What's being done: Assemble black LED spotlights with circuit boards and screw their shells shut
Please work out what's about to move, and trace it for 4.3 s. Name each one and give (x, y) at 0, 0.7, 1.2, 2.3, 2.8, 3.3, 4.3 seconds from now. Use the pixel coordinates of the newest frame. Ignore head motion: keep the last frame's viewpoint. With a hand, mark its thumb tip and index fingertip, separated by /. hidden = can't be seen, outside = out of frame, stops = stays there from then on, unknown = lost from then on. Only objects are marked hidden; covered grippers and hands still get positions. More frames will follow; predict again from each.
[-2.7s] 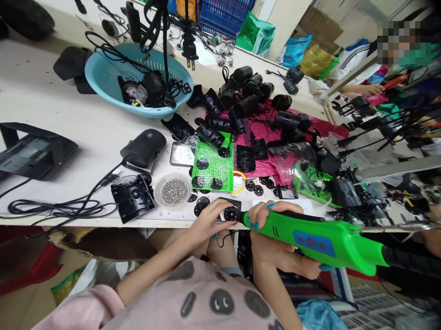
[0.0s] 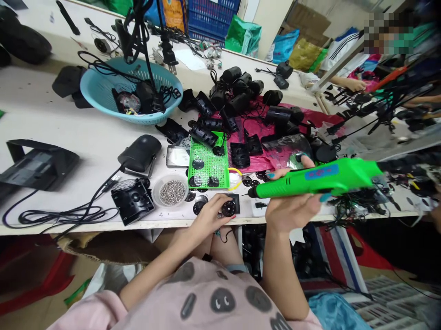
green electric screwdriver: (318, 180) (322, 122) stops
LED module with wired circuit board: (228, 211) (233, 224) (223, 224) (222, 225) (228, 223) (225, 218) (231, 221)
black spotlight half shell: (132, 200) (132, 200) (132, 200) (129, 202) hidden hidden (228, 214)
left hand: (234, 216)/(234, 200) (235, 212)/(233, 218) (207, 209)/(216, 214) (121, 203)/(115, 202) unknown
right hand: (309, 192)/(288, 157) (244, 225)/(238, 224) (237, 221)/(232, 227) (236, 221)/(233, 227) (245, 219)/(245, 224) (238, 212)/(235, 219) (244, 216)/(241, 223)

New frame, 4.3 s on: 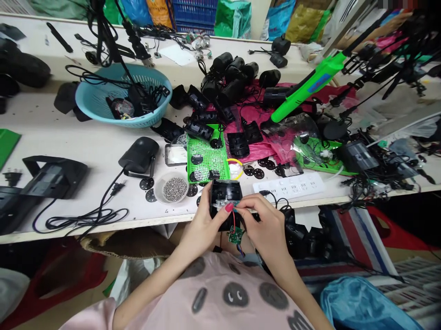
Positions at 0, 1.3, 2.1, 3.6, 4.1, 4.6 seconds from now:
black spotlight half shell: (225, 204) (220, 196) (227, 196) (225, 203) (225, 204) (228, 206)
left hand: (227, 202)/(216, 180) (218, 193)/(219, 196) (222, 206)/(218, 204) (219, 193)/(224, 199) (220, 198)/(223, 198) (229, 216)/(221, 191)
right hand: (241, 205)/(238, 212) (237, 212)/(233, 209) (242, 216)/(229, 202) (246, 208)/(237, 201) (246, 210)/(237, 203) (248, 216)/(240, 213)

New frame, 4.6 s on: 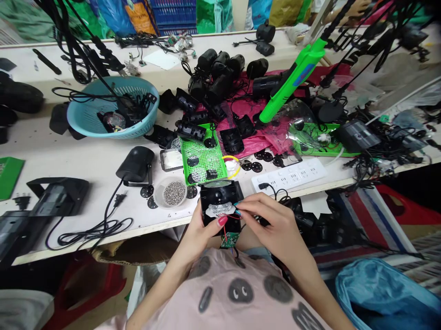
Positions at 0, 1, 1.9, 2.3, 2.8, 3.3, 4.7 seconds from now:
LED module with wired circuit board: (221, 211) (198, 217) (222, 238) (227, 237) (236, 237) (238, 234) (200, 251)
black spotlight half shell: (221, 205) (194, 216) (220, 234) (226, 234) (235, 234) (238, 232) (203, 251)
left hand: (225, 214)/(218, 190) (175, 210)/(196, 204) (209, 226)/(220, 214) (232, 248)/(224, 214) (231, 238)/(233, 226) (238, 240)/(233, 214) (189, 252)/(197, 238)
right hand: (245, 212)/(235, 210) (261, 219)/(257, 214) (246, 249)/(234, 256) (248, 252)/(236, 252) (257, 250)/(246, 245) (248, 250)/(234, 245) (260, 180)/(262, 179)

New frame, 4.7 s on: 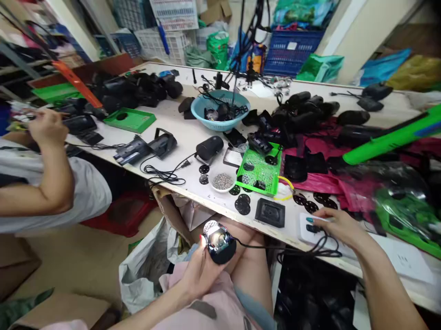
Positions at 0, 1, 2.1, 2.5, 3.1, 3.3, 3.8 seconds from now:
LED module with wired circuit board: (218, 240) (216, 258) (224, 259) (226, 261) (227, 259) (227, 257) (223, 254)
black spotlight half shell: (220, 242) (220, 263) (228, 263) (230, 265) (230, 263) (231, 261) (226, 259)
left hand: (209, 233)/(220, 227) (209, 246)/(220, 250) (211, 251)/(232, 246) (212, 252)/(232, 248) (215, 250)/(234, 248) (215, 250)/(234, 248) (209, 247)/(228, 245)
right hand: (310, 218)/(313, 220) (308, 225)/(310, 223) (255, 259)/(254, 254) (253, 261)/(253, 254) (252, 257)/(253, 249) (252, 256)/(253, 249) (248, 253)/(249, 246)

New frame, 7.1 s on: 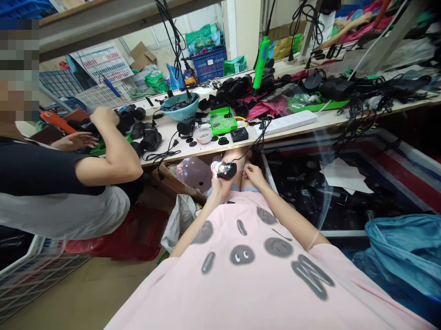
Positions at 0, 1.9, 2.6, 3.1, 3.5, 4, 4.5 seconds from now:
LED module with wired circuit board: (223, 170) hidden (229, 134) (230, 129) (229, 133) (225, 132) (224, 131)
black spotlight half shell: (225, 171) hidden (230, 135) (231, 131) (229, 134) (226, 135) (225, 133)
black spotlight half shell: hidden (237, 105) (237, 105) (237, 105) (237, 105) (237, 105) (246, 108)
right hand: (241, 168)/(240, 167) (241, 133)/(234, 133) (242, 133)/(237, 138) (243, 131)/(237, 132) (243, 137)/(235, 133) (248, 108)/(240, 109) (250, 96)/(247, 101)

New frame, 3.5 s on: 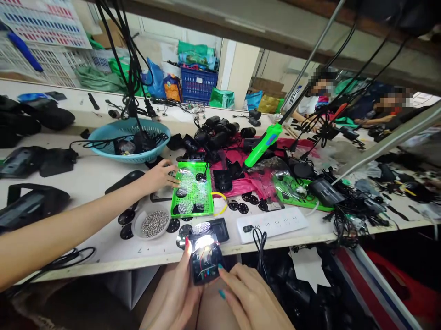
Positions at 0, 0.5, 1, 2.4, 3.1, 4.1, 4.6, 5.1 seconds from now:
LED module with wired circuit board: (205, 249) (198, 245) (197, 242) (198, 242) (196, 247) (203, 245) stops
black spotlight half shell: (205, 254) (199, 254) (198, 249) (199, 250) (196, 256) (204, 250) stops
black spotlight half shell: (223, 181) (223, 181) (236, 193) (241, 199) (213, 249) (240, 205) stops
left hand: (197, 243)/(206, 239) (190, 239)/(198, 234) (166, 176)/(172, 175) (186, 235)/(196, 224) (186, 236)/(204, 227) (188, 235)/(205, 229) stops
right hand: (231, 295)/(216, 275) (238, 193)/(227, 189) (245, 181)/(238, 181) (246, 211)/(238, 188) (229, 277)/(206, 228) (231, 232)/(228, 235) (216, 252)/(213, 257) (209, 261)/(196, 256)

